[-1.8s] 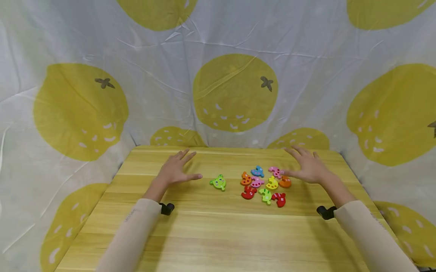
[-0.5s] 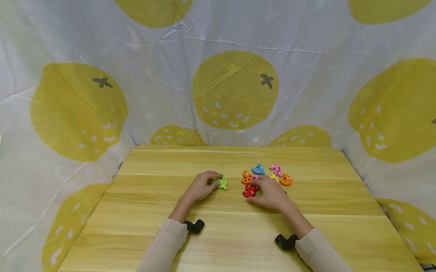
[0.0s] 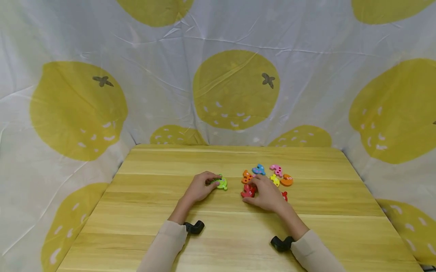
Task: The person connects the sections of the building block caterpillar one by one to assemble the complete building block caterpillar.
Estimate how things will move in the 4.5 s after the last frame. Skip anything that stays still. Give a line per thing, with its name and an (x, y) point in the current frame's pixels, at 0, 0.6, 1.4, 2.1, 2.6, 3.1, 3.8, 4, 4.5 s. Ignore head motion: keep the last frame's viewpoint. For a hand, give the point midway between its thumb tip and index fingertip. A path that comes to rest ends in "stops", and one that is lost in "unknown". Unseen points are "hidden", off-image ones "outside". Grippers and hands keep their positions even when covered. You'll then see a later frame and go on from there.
red caterpillar block: (248, 192) (234, 188) (230, 187) (229, 189) (227, 190) stops
right hand: (241, 193) (227, 190) (221, 190) (221, 190) (232, 184) (240, 178) (240, 178) (240, 178) (236, 184)

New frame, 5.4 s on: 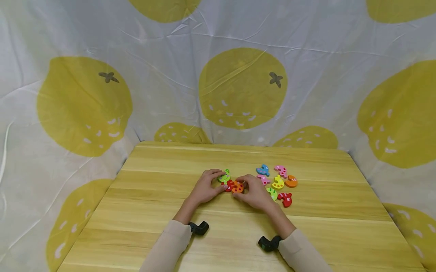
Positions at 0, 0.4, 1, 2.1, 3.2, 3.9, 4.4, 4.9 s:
pink spotted caterpillar block: (264, 180) (264, 180) (264, 180) (262, 181) (262, 183) (256, 182) (243, 182) (239, 183)
right hand: (230, 188) (230, 189) (229, 189) (256, 182) (253, 184) (247, 183) (235, 184) (233, 185)

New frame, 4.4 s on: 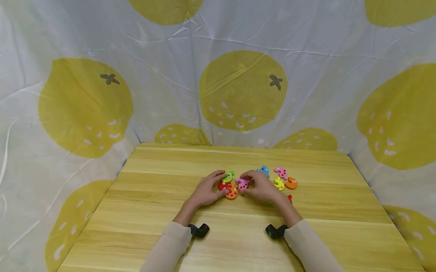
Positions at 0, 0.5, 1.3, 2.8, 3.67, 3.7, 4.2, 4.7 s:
green caterpillar body block: hidden hidden hidden (271, 195) (256, 183) (256, 182) (246, 181) (245, 183)
right hand: (235, 186) (233, 187) (234, 188) (263, 198) (249, 184) (248, 184) (239, 183) (237, 185)

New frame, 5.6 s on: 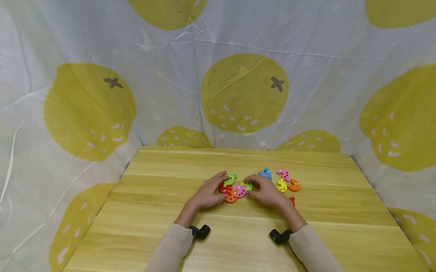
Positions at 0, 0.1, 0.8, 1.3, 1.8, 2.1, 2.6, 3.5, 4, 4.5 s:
blue caterpillar block: (266, 174) (266, 174) (265, 174) (265, 174) (266, 176) (267, 178) (262, 183) (255, 184) stops
right hand: (241, 187) (245, 184) (259, 174) (258, 175) (260, 176) (260, 179) (255, 183) (249, 185) (248, 186) (253, 185)

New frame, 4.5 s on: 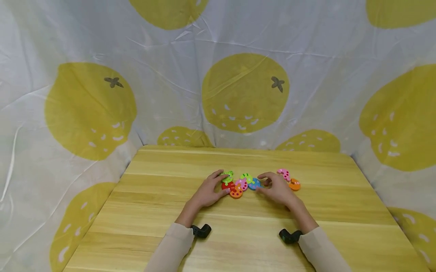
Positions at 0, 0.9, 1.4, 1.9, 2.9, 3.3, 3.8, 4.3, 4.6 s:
yellow caterpillar block: hidden (281, 186) (280, 187) (277, 183) (267, 183) (264, 184) (262, 186) stops
right hand: (253, 185) (277, 188) (275, 189) (273, 186) (262, 184) (258, 186) stops

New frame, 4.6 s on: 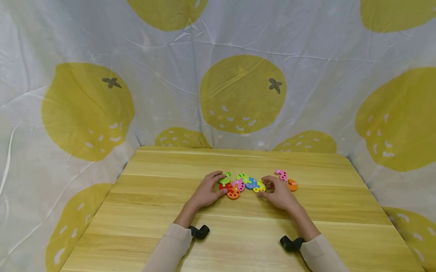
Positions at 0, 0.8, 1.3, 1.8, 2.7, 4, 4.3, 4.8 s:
yellow caterpillar block: (260, 187) (259, 188) (259, 189) (259, 188) (252, 190) stops
red caterpillar block: (286, 205) (286, 205) (287, 203) (283, 196) (265, 180) (257, 184) stops
right hand: (256, 187) (275, 196) (280, 205) (277, 199) (260, 183) (252, 187) (256, 184) (275, 181)

